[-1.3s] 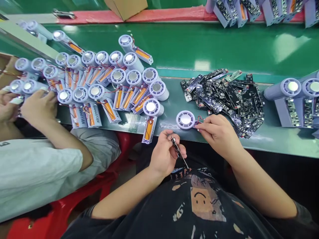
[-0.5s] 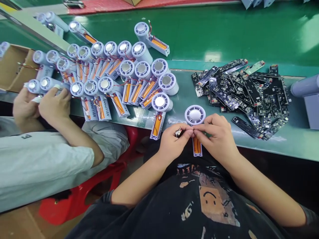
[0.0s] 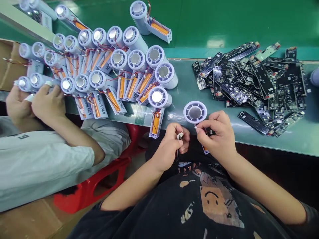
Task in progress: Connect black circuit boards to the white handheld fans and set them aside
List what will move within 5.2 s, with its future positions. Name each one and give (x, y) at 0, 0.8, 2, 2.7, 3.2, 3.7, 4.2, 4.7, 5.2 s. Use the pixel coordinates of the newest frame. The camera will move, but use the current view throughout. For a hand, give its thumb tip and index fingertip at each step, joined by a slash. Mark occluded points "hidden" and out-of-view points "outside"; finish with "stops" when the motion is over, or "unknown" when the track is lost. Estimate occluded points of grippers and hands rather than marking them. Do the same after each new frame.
white handheld fan with orange battery: (197, 122) (197, 123) (197, 125) (199, 128) (203, 129) (199, 126) (199, 123) (201, 122) (201, 121)
black circuit board: (179, 141) (186, 132) (182, 139) (190, 133) (193, 134) (185, 136) (184, 130) (189, 128) (189, 127)
left hand: (187, 138)/(183, 134) (182, 132)/(188, 126) (184, 138)/(194, 131) (193, 139)/(198, 135) (195, 133)/(194, 130) (192, 134)/(194, 133) (190, 130)/(194, 130) (194, 131)/(188, 124) (197, 129)/(194, 124)
right hand: (199, 127)/(196, 130) (192, 129)/(196, 138) (203, 141)/(205, 132) (212, 135)/(203, 133) (204, 147)/(197, 147) (197, 132)/(192, 132) (197, 129)/(192, 128) (199, 127)/(196, 129) (198, 127)/(196, 129)

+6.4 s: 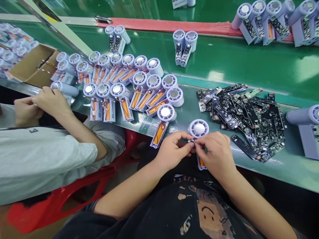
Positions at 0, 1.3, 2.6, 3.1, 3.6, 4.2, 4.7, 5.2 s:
black circuit board: (188, 143) (191, 141) (192, 142) (188, 146) (188, 146) (190, 146) (191, 148) (194, 152)
left hand: (198, 145)/(192, 140) (197, 146)/(190, 140) (195, 150)/(200, 153) (200, 146)/(196, 151) (198, 147)/(194, 144) (194, 150)/(195, 144) (193, 152)/(198, 145) (196, 152)/(204, 147)
right hand: (197, 141)/(196, 147) (288, 168)/(284, 153) (211, 145)/(208, 146) (201, 150)/(196, 146) (202, 147)/(198, 148) (199, 145)/(198, 153) (199, 148)/(195, 149) (202, 145)/(204, 147)

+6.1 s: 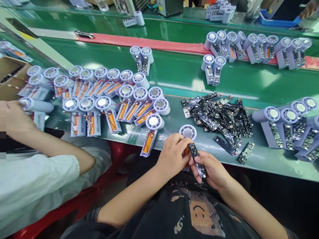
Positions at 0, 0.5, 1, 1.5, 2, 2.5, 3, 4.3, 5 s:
black circuit board: (197, 161) (194, 159) (199, 154) (199, 153) (198, 152) (196, 151) (196, 151) (197, 149) (200, 148)
left hand: (187, 149)/(190, 144) (181, 146)/(187, 142) (184, 136)/(195, 130) (183, 153)/(186, 147) (181, 155)/(185, 146) (181, 154)/(186, 147) (182, 154)/(187, 145) (185, 145)/(192, 133) (189, 149)/(194, 140)
right hand: (192, 158)/(191, 164) (188, 152)/(187, 160) (193, 147)/(192, 154) (194, 144)/(194, 153) (194, 144)/(195, 154) (191, 146)/(193, 154) (193, 146)/(194, 154) (200, 155)/(195, 151) (199, 151)/(194, 148)

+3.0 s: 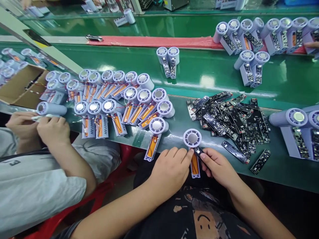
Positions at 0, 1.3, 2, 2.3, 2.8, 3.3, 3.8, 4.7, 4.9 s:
black circuit board: (202, 157) (201, 154) (206, 153) (207, 153) (209, 154) (206, 153) stops
left hand: (186, 160)/(192, 150) (189, 150)/(197, 137) (194, 155)/(199, 145) (197, 154)/(198, 150) (197, 155)/(197, 150) (197, 155)/(197, 150) (197, 155)/(197, 150) (196, 155)/(197, 150) (197, 155)/(199, 147)
right hand: (198, 152)/(200, 160) (206, 163)/(201, 157) (205, 158)/(200, 154) (206, 159)/(200, 154) (210, 161)/(207, 154) (207, 160)/(203, 155) (206, 160)/(202, 155) (207, 160)/(202, 154) (206, 158)/(203, 151)

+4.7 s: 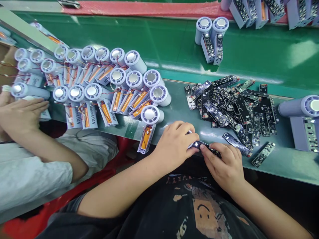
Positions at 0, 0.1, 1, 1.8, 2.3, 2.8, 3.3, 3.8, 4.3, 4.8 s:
white handheld fan with orange battery: (192, 142) (193, 142) outside (314, 113) stops
black circuit board: (206, 148) (203, 148) hidden outside stops
white handheld fan with orange battery: (149, 125) (149, 125) (149, 125) (149, 125) (149, 125) (151, 124) (190, 135) (193, 136) (195, 133) (193, 134)
black circuit board: (263, 154) (263, 154) (263, 154) (263, 154) (266, 153) (282, 147) (211, 150) (198, 133) (206, 135) (209, 137)
left hand: (195, 147)/(195, 142) (195, 147)/(198, 139) (190, 148)/(197, 144) (207, 172)/(228, 173) unknown
right hand: (206, 152)/(201, 147) (205, 150)/(202, 143) outside (308, 127)/outside (254, 156)/(267, 144) (258, 159)/(275, 137) (202, 144)/(201, 137) (192, 138)/(191, 135) (205, 140)/(200, 140) (208, 136)/(204, 137)

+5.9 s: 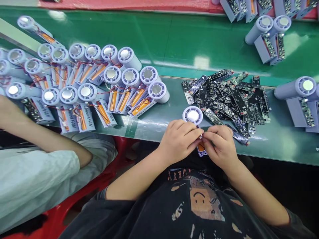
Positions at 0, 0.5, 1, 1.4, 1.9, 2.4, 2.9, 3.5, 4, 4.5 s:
white handheld fan with orange battery: (196, 127) (195, 128) (195, 128) (193, 126) (191, 128) (184, 131) (189, 130) stops
black circuit board: hidden (220, 118) (218, 143) (194, 153) (192, 160) (197, 151) (176, 151) (184, 153) (179, 138) (184, 144)
left hand: (200, 137)/(201, 133) (187, 132)/(191, 133) (193, 137)/(196, 132) (193, 122)/(196, 126) (188, 118)/(190, 122) (175, 152)/(178, 145) (178, 151)/(176, 149) (186, 155)/(182, 153) (175, 138)/(170, 137) (179, 149)/(184, 142)
right hand: (205, 137)/(201, 137) (223, 123)/(219, 120) (217, 146)/(213, 144) (202, 150)/(196, 152) (200, 155)/(194, 157) (200, 153)/(192, 153) (192, 135)/(189, 134) (194, 135)/(192, 137) (196, 134)/(194, 136) (191, 136)/(190, 139)

